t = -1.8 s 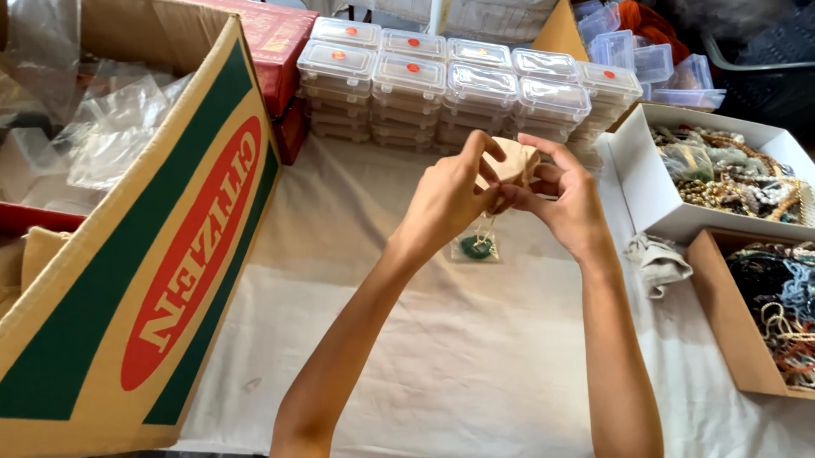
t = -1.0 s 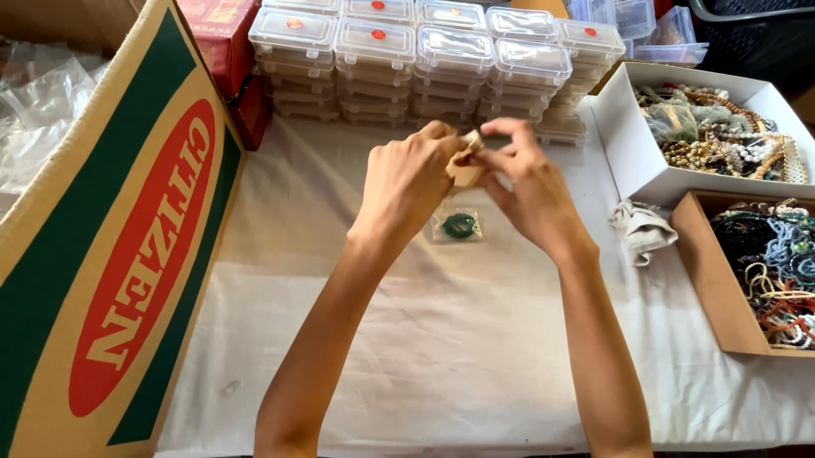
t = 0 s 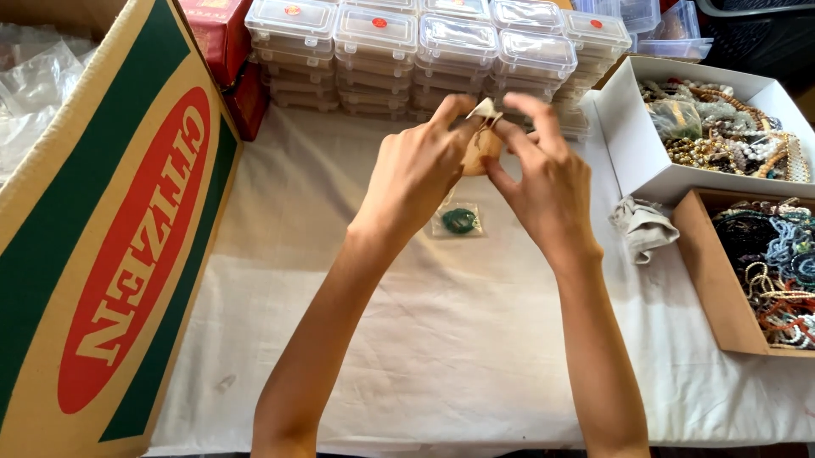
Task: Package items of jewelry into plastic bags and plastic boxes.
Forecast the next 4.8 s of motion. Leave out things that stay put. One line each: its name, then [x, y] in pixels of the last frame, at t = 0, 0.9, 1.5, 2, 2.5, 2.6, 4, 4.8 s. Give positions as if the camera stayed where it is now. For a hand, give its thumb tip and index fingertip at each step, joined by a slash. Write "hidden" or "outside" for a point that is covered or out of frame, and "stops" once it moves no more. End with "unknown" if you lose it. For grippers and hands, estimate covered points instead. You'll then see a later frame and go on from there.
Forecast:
beige drawstring cloth pouch: [480, 146] [435, 173] [444, 184] [431, 202] [454, 192] [458, 194] [460, 183] [463, 170]
green pendant in small clear bag: [457, 220] [463, 225] [506, 147] [458, 175] [459, 183] [462, 188] [491, 144] hidden
left hand: [451, 149]/[473, 114] [415, 170]/[433, 159] [427, 169]/[448, 100] [436, 165]/[450, 81] [442, 164]/[473, 121] [450, 172]/[472, 140] [471, 150]/[472, 104] [464, 112]/[452, 103]
right hand: [488, 162]/[495, 126] [460, 227]/[460, 195] [512, 160]/[514, 139] [475, 175]/[469, 157] [476, 184]/[471, 176] [479, 191]/[470, 179] [495, 154]/[500, 147] [488, 158]/[507, 135]

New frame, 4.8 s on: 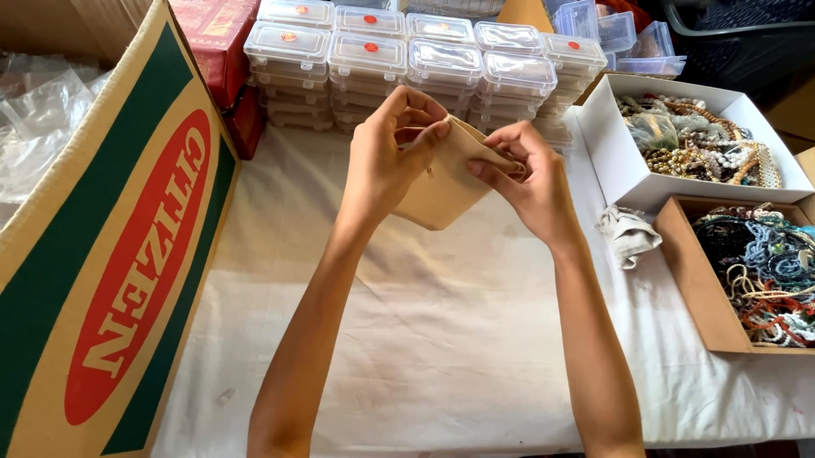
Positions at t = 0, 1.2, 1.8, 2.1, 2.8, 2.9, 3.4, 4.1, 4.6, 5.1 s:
beige drawstring cloth pouch: [448, 178] [438, 187] [491, 151] [500, 163] [516, 146] [525, 136] [496, 180] [456, 206] [455, 212] [469, 214]
left hand: [447, 124]/[436, 116] [451, 147]/[451, 134] [442, 123]/[436, 106] [439, 120]/[436, 100] [453, 140]/[444, 117] [460, 154]/[445, 116] [480, 211]/[471, 194] [448, 212]/[448, 200] [449, 228]/[445, 219] [462, 262]/[460, 227]
right hand: [472, 167]/[489, 144] [462, 185]/[468, 162] [493, 164]/[508, 158] [496, 164]/[501, 156] [524, 161]/[532, 152] [523, 157]/[531, 144] [504, 170]/[511, 141] [468, 214]/[463, 207] [469, 228]/[462, 212] [479, 225]/[475, 211]

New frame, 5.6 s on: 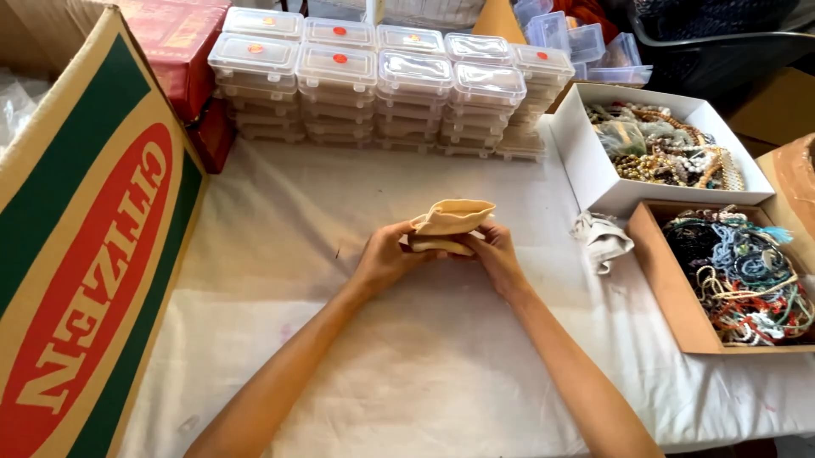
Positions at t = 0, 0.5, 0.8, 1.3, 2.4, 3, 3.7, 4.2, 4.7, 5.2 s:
beige drawstring cloth pouch: [448, 226] [438, 220] [439, 228] [439, 236] [443, 234] [437, 237] [434, 241] [432, 243] [434, 244] [456, 232]
left hand: [442, 256]/[440, 227] [436, 238]/[426, 228] [428, 230]/[427, 226] [428, 234]/[419, 234] [441, 243]/[426, 234] [436, 234]/[419, 234] [442, 242]/[430, 208] [435, 59]/outside [499, 133]/[490, 128] [451, 235]/[449, 214]
right hand: [459, 230]/[452, 222] [456, 228]/[446, 223] [456, 226]/[447, 224] [457, 234]/[450, 228] [480, 216]/[454, 223] [459, 222]/[454, 232] [441, 227]/[442, 227] [446, 226]/[446, 222] [451, 227]/[449, 221] [471, 224]/[467, 215]

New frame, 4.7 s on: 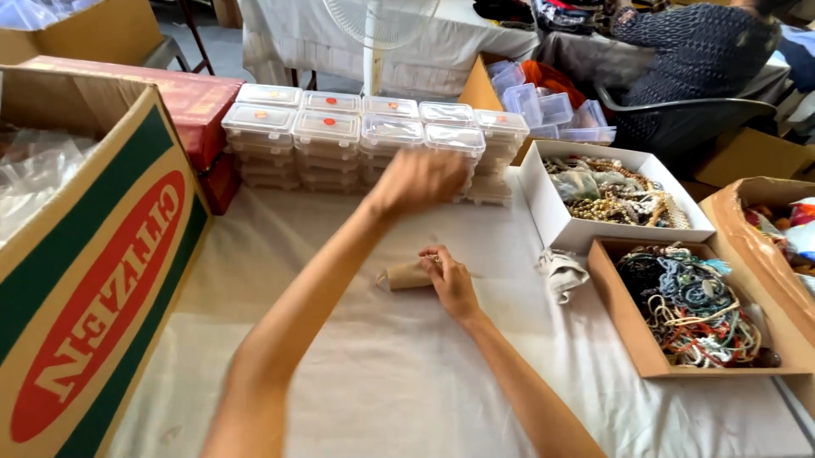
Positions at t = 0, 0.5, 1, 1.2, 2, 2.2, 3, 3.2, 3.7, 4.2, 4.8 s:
beige drawstring cloth pouch: [410, 275] [424, 260] [420, 276] [422, 277] [423, 260] [419, 261] [363, 259] [376, 253] [372, 247] [385, 262] [381, 262]
left hand: [459, 175]/[451, 170] [420, 263]/[417, 244] [405, 176]/[386, 139] [344, 83]/[340, 40] [416, 277]/[411, 245] [409, 268]/[388, 233] [359, 257]/[356, 241] [362, 262]/[375, 243] [370, 265]/[373, 245] [372, 263]/[370, 241] [373, 251]/[365, 254]
right hand: [424, 259]/[424, 254] [436, 253]/[434, 245] [433, 259]/[438, 252] [434, 257]/[438, 250] [460, 241]/[438, 242] [433, 256]/[433, 245] [430, 138]/[420, 105] [393, 77]/[363, 28] [339, 131]/[352, 126] [395, 259]/[403, 239] [389, 256]/[400, 241]

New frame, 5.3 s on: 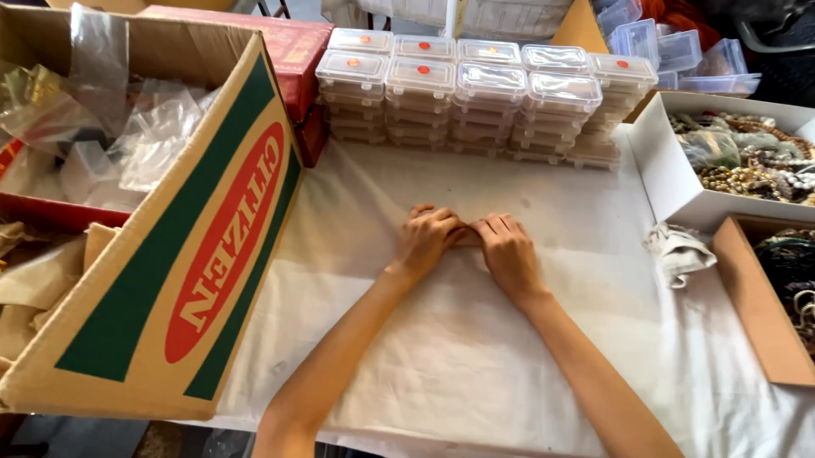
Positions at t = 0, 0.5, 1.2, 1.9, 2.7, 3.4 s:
beige drawstring cloth pouch: [469, 235] [470, 232] [464, 235] [474, 233] [467, 243] [457, 248]
left hand: [466, 230]/[460, 228] [452, 22]/outside [460, 251]/[461, 224] [462, 251]/[456, 209] [456, 240]/[450, 240] [417, 440]/[386, 410]
right hand: [483, 234]/[476, 226] [486, 242]/[475, 235] [482, 241]/[478, 228] [484, 227]/[495, 213] [477, 230]/[490, 213] [469, 251]/[468, 240]

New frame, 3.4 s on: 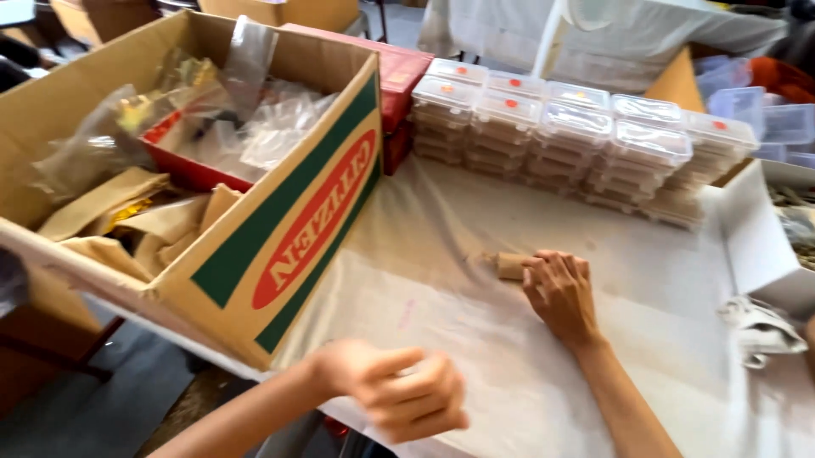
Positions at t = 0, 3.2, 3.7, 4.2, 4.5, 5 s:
beige drawstring cloth pouch: [517, 267] hidden [554, 286] [533, 254] [520, 249] [507, 234]
clear plastic hinged box: hidden hidden hidden outside [582, 242] [568, 268]
right hand: [528, 273]/[529, 263] outside outside outside [572, 292]/[597, 250] [548, 298]/[593, 262]

